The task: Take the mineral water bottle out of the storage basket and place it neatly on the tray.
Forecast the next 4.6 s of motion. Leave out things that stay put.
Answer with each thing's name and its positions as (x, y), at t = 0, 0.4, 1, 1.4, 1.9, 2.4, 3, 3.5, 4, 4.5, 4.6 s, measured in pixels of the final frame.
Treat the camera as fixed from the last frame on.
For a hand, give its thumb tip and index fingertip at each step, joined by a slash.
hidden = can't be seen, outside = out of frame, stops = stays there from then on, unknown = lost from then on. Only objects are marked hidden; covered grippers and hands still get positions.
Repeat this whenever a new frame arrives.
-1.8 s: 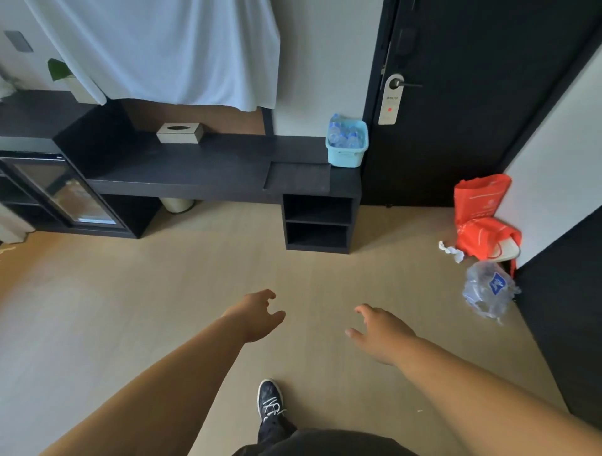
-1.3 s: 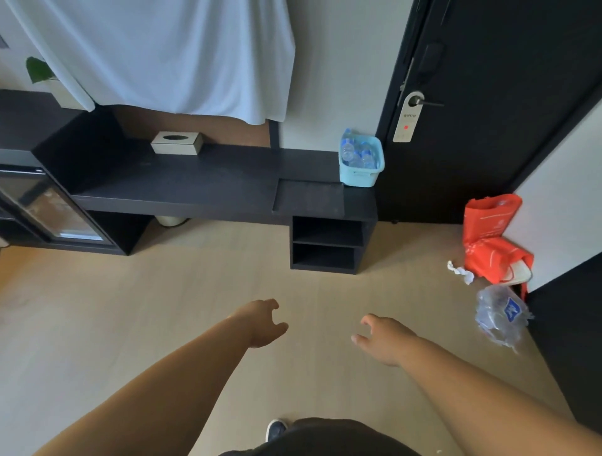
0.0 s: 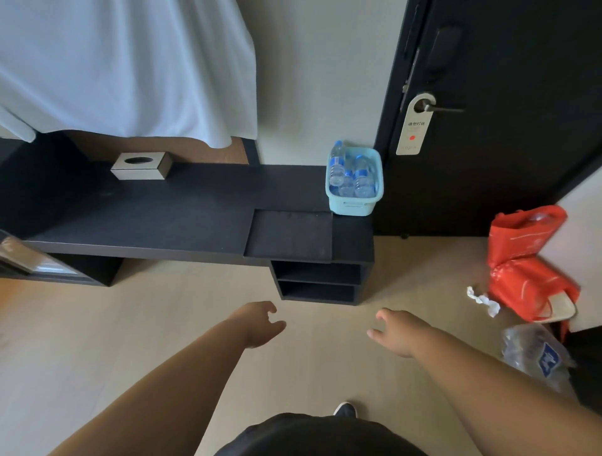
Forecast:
left hand: (284, 321)/(273, 311) (295, 295)/(283, 287) (290, 232)/(280, 231) (274, 202)/(267, 203) (286, 188)/(280, 190) (312, 177)/(304, 180) (335, 169)/(327, 175) (338, 167)/(330, 175) (343, 163)/(329, 166) stops
right hand: (369, 328)/(381, 314) (375, 300)/(382, 289) (361, 244)/(370, 239) (331, 209)/(341, 207) (342, 199)/(352, 199) (365, 178)/(370, 179) (372, 173)/(376, 176) (362, 172)/(370, 176) (357, 174)/(368, 176) stops

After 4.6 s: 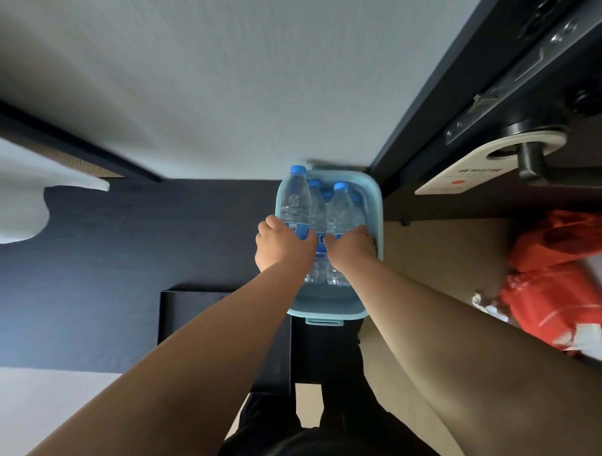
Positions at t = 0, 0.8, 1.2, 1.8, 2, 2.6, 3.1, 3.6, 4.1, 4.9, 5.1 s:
clear water bottle with blue label: (295, 223) (291, 255) (273, 274) (196, 324) (169, 339) (165, 341) (175, 331) (164, 336) (170, 335) stops
clear water bottle with blue label: (340, 233) (343, 258) (352, 266) (270, 303) (241, 319) (212, 338) (205, 332) (191, 340) (199, 317) stops
left hand: (308, 231)/(279, 229) (302, 265)/(277, 268) (286, 287)/(261, 286) (204, 340)/(185, 333) (175, 353)/(158, 348) (171, 351)/(155, 348) (182, 339)/(160, 339) (163, 343)/(149, 333) (177, 315)/(172, 310) (303, 275)/(296, 262) (308, 269)/(301, 258)
right hand: (329, 234)/(354, 234) (325, 257)/(352, 248) (336, 270)/(358, 257) (249, 311)/(276, 295) (219, 328)/(244, 314) (192, 345)/(216, 333) (184, 338)/(213, 326) (188, 340)/(205, 336) (223, 320)/(241, 295) (346, 277)/(358, 268) (346, 269)/(356, 256)

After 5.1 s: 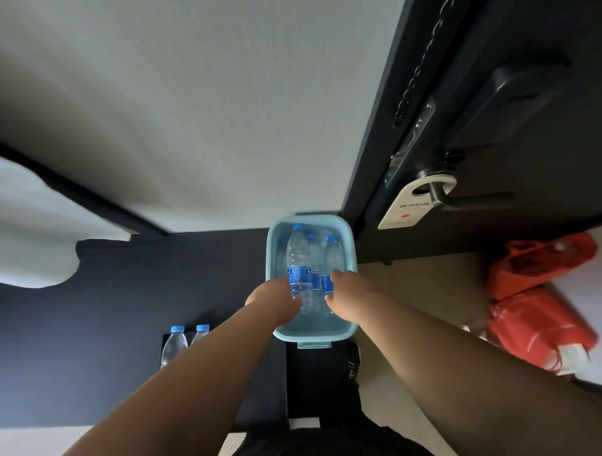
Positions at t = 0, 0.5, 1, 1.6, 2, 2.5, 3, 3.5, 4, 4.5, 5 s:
clear water bottle with blue label: (299, 270) (300, 269) (298, 269) (297, 268) (297, 270) (293, 277) (232, 317) (213, 361) (227, 369) (228, 370) (221, 370)
clear water bottle with blue label: (333, 275) (333, 275) (331, 270) (330, 269) (326, 268) (322, 278) (267, 313) (240, 357) (251, 369) (252, 371) (243, 375)
left hand: (295, 296)/(289, 288) (310, 287)/(285, 278) (312, 274)/(285, 277) (309, 275)/(286, 279) (307, 274)/(285, 279) (301, 284)/(286, 288) (241, 326)/(229, 330) (221, 368)/(206, 372) (229, 380)/(211, 377) (230, 380)/(210, 376) (211, 390)/(203, 374)
right hand: (327, 293)/(335, 282) (325, 299)/(340, 265) (322, 277)/(344, 266) (316, 273)/(338, 269) (311, 271)/(331, 267) (306, 279)/(323, 275) (249, 315)/(272, 305) (214, 365)/(243, 350) (229, 375)/(252, 363) (229, 378)/(245, 369) (241, 386)/(246, 387)

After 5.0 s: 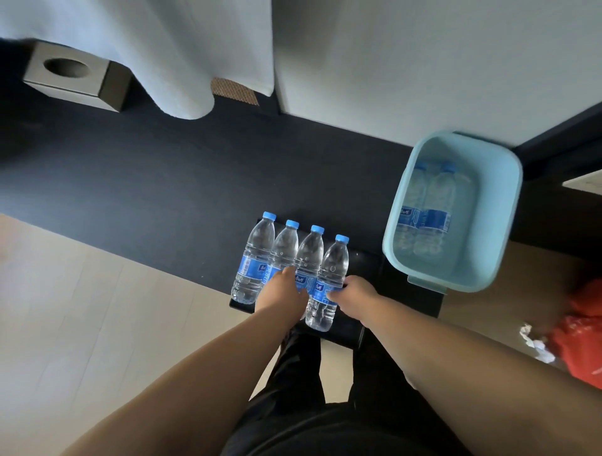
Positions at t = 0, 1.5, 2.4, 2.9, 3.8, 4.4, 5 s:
clear water bottle with blue label: (410, 211) (410, 211) (416, 205) (421, 207) (435, 209) (342, 249) (294, 274)
clear water bottle with blue label: (435, 213) (435, 213) (443, 210) (443, 215) (461, 220) (376, 257) (352, 294)
left hand: (300, 286)/(292, 268) (428, 237)/(419, 227) (425, 227)/(397, 201) (438, 211)/(409, 213) (451, 216)/(420, 207) (367, 258)/(327, 240) (304, 283)/(280, 253)
right hand: (331, 294)/(334, 296) (462, 247)/(468, 238) (440, 228)/(450, 223) (436, 214)/(451, 221) (452, 212)/(467, 221) (359, 252)/(391, 242) (339, 291)/(361, 290)

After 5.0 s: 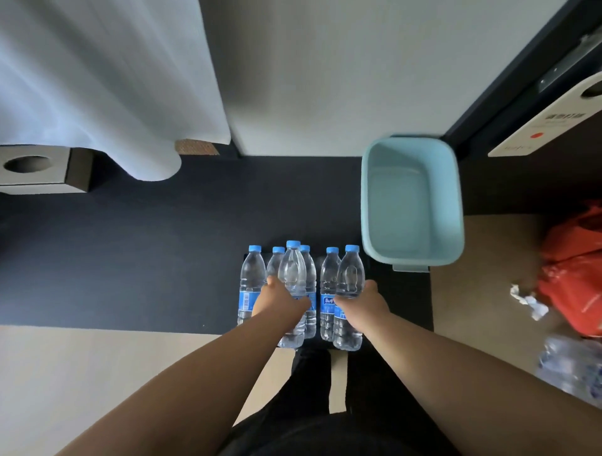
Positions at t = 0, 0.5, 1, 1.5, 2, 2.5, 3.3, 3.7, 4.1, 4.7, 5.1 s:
clear water bottle with blue label: (250, 291) (250, 291) (250, 291) (250, 291) (250, 291) (250, 291) (250, 291) (246, 290) (245, 313) (242, 315) (223, 286)
clear water bottle with blue label: (274, 271) (274, 271) (274, 271) (274, 271) (274, 271) (274, 271) (274, 271) (280, 294) (282, 314) (279, 314) (266, 288)
clear water bottle with blue label: (309, 293) (309, 293) (309, 293) (309, 293) (309, 293) (309, 293) (309, 293) (300, 293) (303, 309) (301, 309) (291, 285)
clear water bottle with blue label: (329, 295) (329, 295) (329, 295) (329, 295) (329, 295) (329, 295) (329, 295) (330, 297) (333, 310) (332, 307) (328, 281)
clear water bottle with blue label: (292, 295) (290, 283) (284, 284) (260, 291) (261, 292) (264, 292) (261, 292) (261, 293) (263, 318) (261, 320) (245, 291)
clear water bottle with blue label: (349, 298) (359, 290) (351, 294) (353, 295) (355, 296) (359, 296) (359, 296) (358, 298) (360, 307) (361, 303) (362, 279)
black rectangular tray: (304, 300) (304, 300) (304, 300) (304, 300) (304, 300) (304, 300) (304, 299) (304, 304) (308, 318) (306, 317) (295, 292)
left hand: (303, 300)/(274, 280) (294, 286)/(273, 271) (296, 287)/(268, 274) (272, 294)/(244, 279) (272, 293)/(239, 286) (272, 294)/(241, 286) (262, 294)/(252, 297) (267, 293)/(256, 291) (271, 315)/(251, 313) (266, 318)/(249, 321) (244, 290)/(227, 290)
right hand: (337, 299)/(356, 292) (349, 292)/(372, 285) (342, 294)/(366, 288) (347, 299)/(369, 292) (350, 302)/(370, 291) (346, 294)/(366, 296) (341, 278)/(373, 289) (338, 280)/(363, 291) (338, 290)/(362, 296) (337, 285)/(357, 289) (338, 257)/(366, 254)

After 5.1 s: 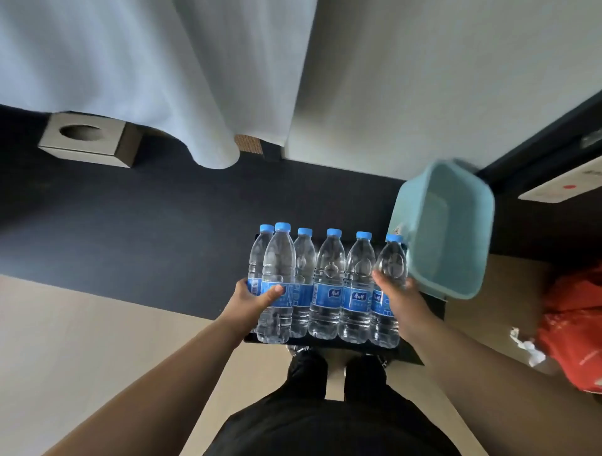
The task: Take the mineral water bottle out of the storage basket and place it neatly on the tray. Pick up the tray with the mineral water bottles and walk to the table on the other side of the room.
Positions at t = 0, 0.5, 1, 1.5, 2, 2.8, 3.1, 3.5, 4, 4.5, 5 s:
clear water bottle with blue label: (258, 276) (221, 278) (205, 363) outside outside outside outside outside outside outside outside
clear water bottle with blue label: (302, 285) (291, 269) (286, 292) (230, 342) (63, 385) outside outside outside outside outside outside
clear water bottle with blue label: (328, 286) (322, 271) (323, 290) (269, 333) (94, 373) outside outside outside outside outside outside
clear water bottle with blue label: (358, 289) (357, 274) (363, 286) (313, 319) (143, 350) outside outside outside outside outside outside
clear water bottle with blue label: (277, 285) (260, 267) (254, 293) (189, 351) (20, 402) outside outside outside outside outside outside
clear water bottle with blue label: (388, 292) (394, 278) (405, 285) (359, 310) (181, 335) outside outside outside outside outside outside
black rectangular tray: (325, 294) (318, 283) (320, 309) (269, 361) (88, 405) outside outside outside outside outside outside
left hand: (284, 283)/(258, 282) (258, 266)/(244, 259) (238, 295)/(237, 288) (156, 374)/(180, 344) outside outside outside outside outside outside outside
right hand: (372, 268)/(393, 270) (377, 251)/(384, 256) (398, 259)/(403, 270) (339, 286)/(347, 305) (144, 318)/(179, 318) outside outside outside outside outside outside

